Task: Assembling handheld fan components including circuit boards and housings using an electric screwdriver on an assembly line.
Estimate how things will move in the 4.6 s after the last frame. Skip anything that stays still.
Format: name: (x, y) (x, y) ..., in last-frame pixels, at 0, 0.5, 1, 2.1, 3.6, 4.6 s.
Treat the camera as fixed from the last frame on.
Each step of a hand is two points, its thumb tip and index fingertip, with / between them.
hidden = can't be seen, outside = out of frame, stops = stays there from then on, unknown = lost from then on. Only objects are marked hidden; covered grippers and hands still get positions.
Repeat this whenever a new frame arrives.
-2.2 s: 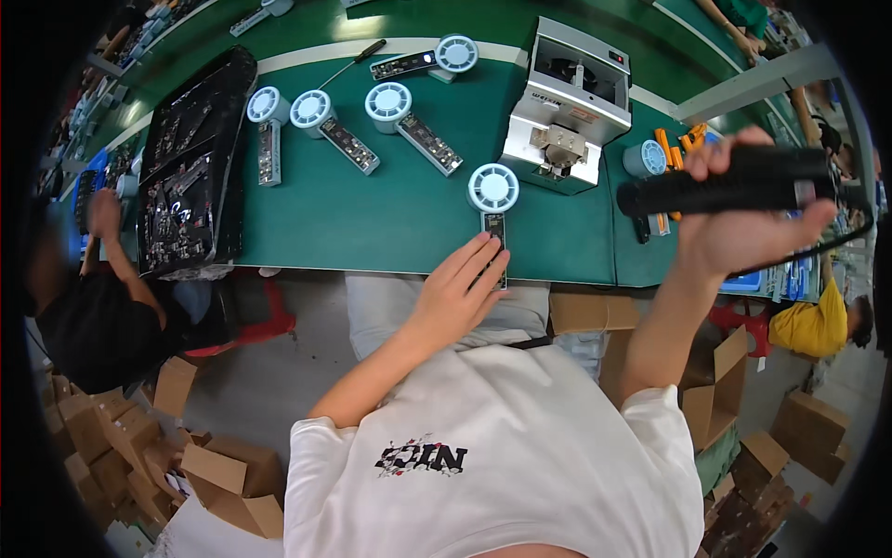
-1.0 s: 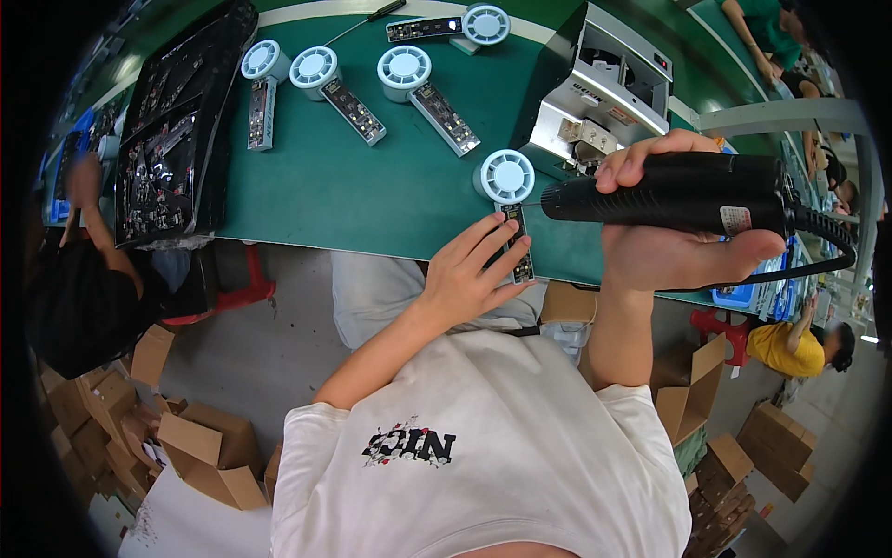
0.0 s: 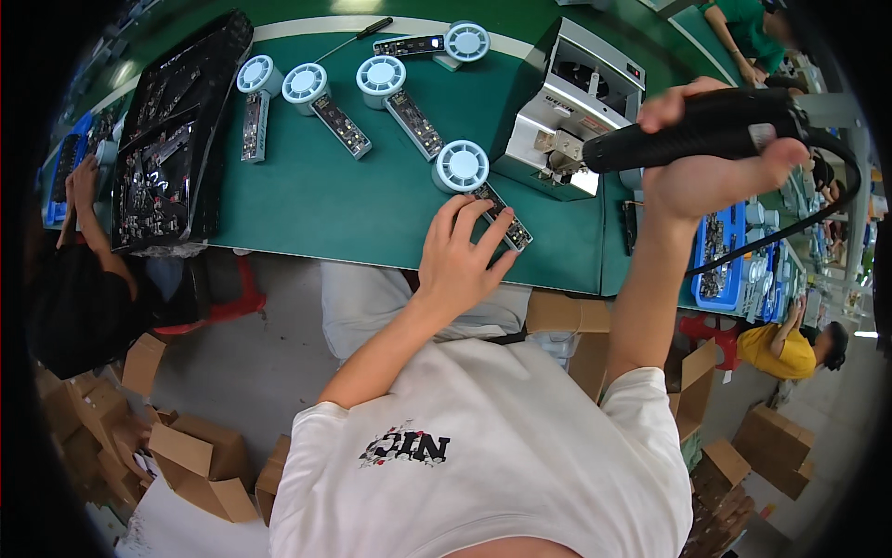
black electric screwdriver: (697, 130) (669, 264) (657, 262) (649, 248) (658, 243) (669, 194)
right hand: (810, 182)/(682, 89) (765, 348)/(682, 219) (749, 352)/(665, 219) (752, 345)/(650, 205) (741, 322)/(657, 206) (798, 272)/(678, 137)

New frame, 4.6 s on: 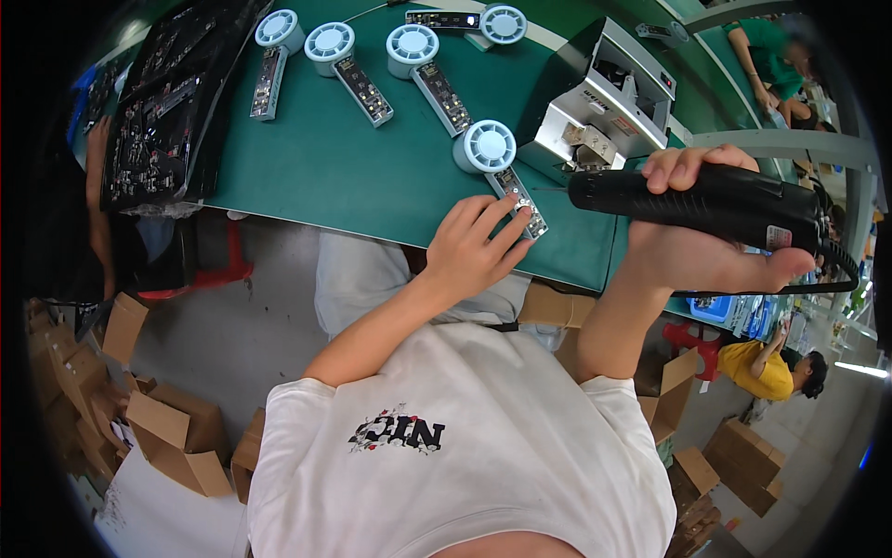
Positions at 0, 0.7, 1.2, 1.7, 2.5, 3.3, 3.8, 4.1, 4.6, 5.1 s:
black electric screwdriver: (697, 204) (642, 156) (639, 153) (618, 163) (729, 184) (799, 238) (798, 241) (796, 230) (730, 142) (684, 190)
light blue handheld fan: (503, 176) (503, 177) (503, 177) (504, 177) (495, 177) outside outside outside outside hidden
light blue handheld fan: hidden hidden hidden hidden outside outside outside (486, 113) (489, 193) (490, 189)
left hand: (522, 238)/(528, 213) (524, 241)/(526, 214) (525, 240)/(528, 213) (527, 240)/(528, 213) (532, 210)/(509, 181) outside outside (500, 147)/(478, 125) (497, 249)/(484, 202) (484, 267)/(500, 221)
right hand: (802, 292)/(714, 153) (766, 226)/(633, 108) (763, 223)/(625, 103) (709, 246)/(555, 111) (812, 293)/(762, 129) (833, 323)/(825, 223) (833, 323)/(823, 220) (842, 307)/(817, 190) (801, 154)/(709, 101) (786, 252)/(674, 140)

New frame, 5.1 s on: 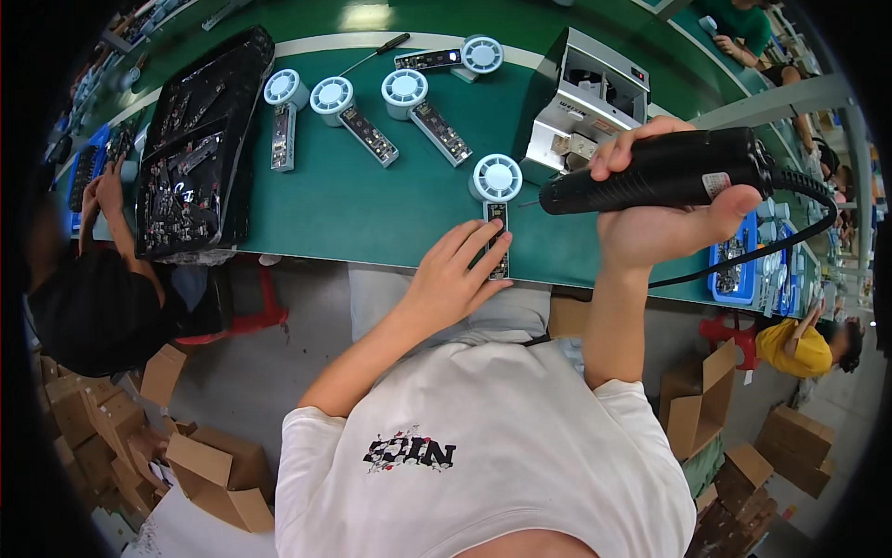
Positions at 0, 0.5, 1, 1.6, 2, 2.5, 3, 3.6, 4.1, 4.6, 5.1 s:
black electric screwdriver: (655, 172) (618, 161) (613, 181) (683, 144) (665, 235) (654, 247) (650, 258) (703, 137) (672, 220) (669, 221) (664, 221)
left hand: (502, 283)/(509, 238) (505, 286)/(510, 241) (503, 285)/(510, 241) (538, 251)/(528, 213) stops
right hand: (766, 204)/(639, 128) (716, 190)/(589, 125) (690, 230)/(572, 141) (773, 152)/(662, 110) (759, 284)/(658, 194) (730, 323)/(641, 213) (716, 361)/(637, 242) (767, 111)/(711, 102) (738, 196)/(674, 180) (725, 198)/(667, 184) (695, 197)/(656, 189)

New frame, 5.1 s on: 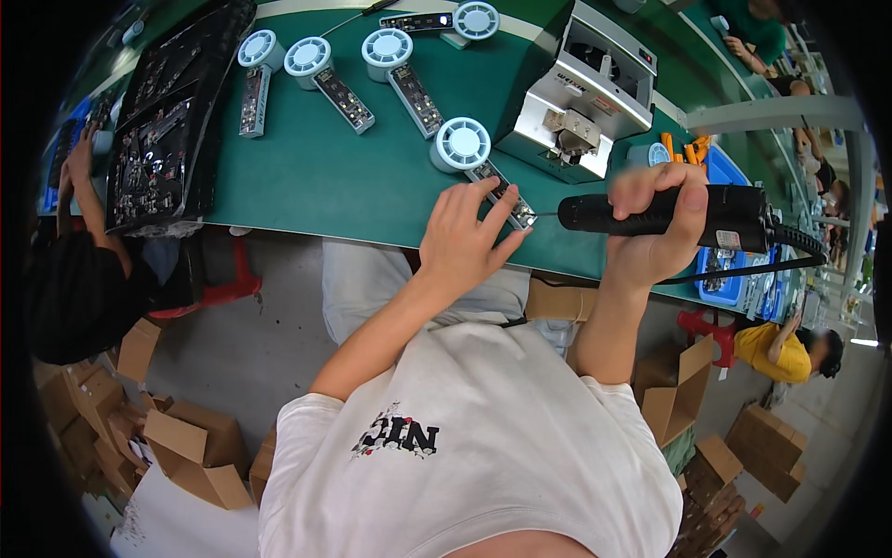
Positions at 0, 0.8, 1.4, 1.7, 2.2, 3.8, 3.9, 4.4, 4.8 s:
black electric screwdriver: (665, 215) (656, 237) (663, 137) (707, 119) (644, 137) (749, 143) (780, 170) (802, 183) (807, 190)
light blue handheld fan: (482, 172) (481, 168) (471, 172) (469, 170) (467, 172) (478, 169) (512, 137) outside outside
left hand: (517, 229)/(515, 190) (519, 232)/(518, 190) (517, 232)/(513, 193) (520, 233)/(516, 195) (520, 232)/(515, 196) (515, 214)/(497, 178) (491, 209)/(491, 173) outside outside
right hand: (702, 193)/(658, 179) (667, 279)/(633, 210) (681, 69)/(660, 85) (732, 51)/(713, 64) (673, 66)/(635, 78) (822, 152)/(785, 111) (842, 190)/(820, 153) (839, 208)/(818, 176) (839, 213)/(819, 183)

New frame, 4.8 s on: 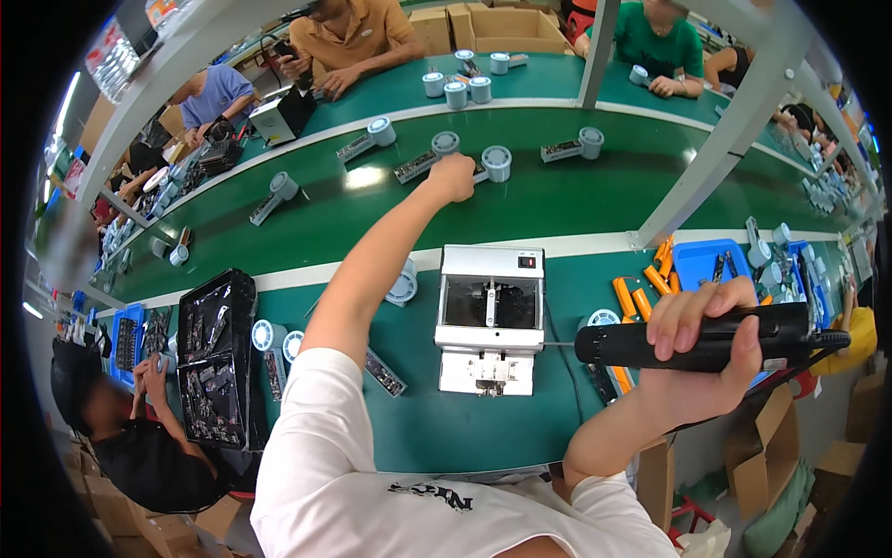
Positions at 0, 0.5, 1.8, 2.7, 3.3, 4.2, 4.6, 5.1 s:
black electric screwdriver: (697, 342) (574, 332) (466, 448) (462, 448) (449, 477) (521, 446) (515, 468) (496, 480)
light blue handheld fan: (482, 169) (367, 390) (443, 439) (443, 436) (441, 439) (431, 416) stops
left hand: (473, 185)/(463, 176) (396, 398)/(365, 413) (489, 472)/(466, 445) (488, 471)/(465, 445) (478, 477)/(464, 447) (487, 439)/(461, 416) unknown
right hand: (759, 329)/(718, 313) (527, 299)/(531, 297) (435, 422)/(447, 416) (422, 428)/(442, 411) (415, 483)/(433, 453) (491, 413)/(510, 414) (488, 442)/(503, 432) (457, 464)/(480, 450)

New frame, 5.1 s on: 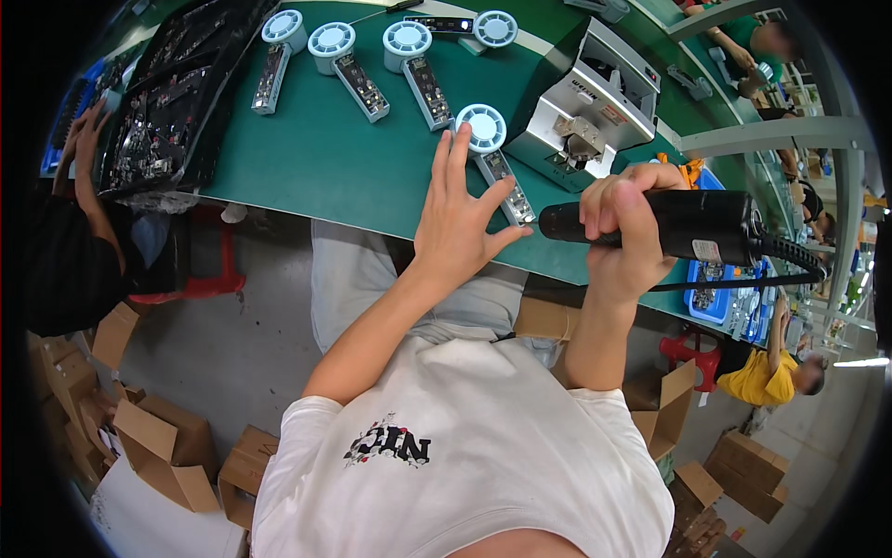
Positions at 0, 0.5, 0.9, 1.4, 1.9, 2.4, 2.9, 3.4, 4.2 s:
black electric screwdriver: (652, 225) (643, 237) (645, 248) (709, 191) (684, 185) (670, 210) (679, 180) (682, 140) (624, 100)
right hand: (612, 188)/(632, 186) (585, 228)/(614, 217) (592, 280)/(610, 251) (698, 156)/(705, 145) (668, 133)/(680, 141) (656, 164)/(669, 170) (677, 138)/(677, 138) (670, 80)/(680, 93) (584, 42)/(602, 55)

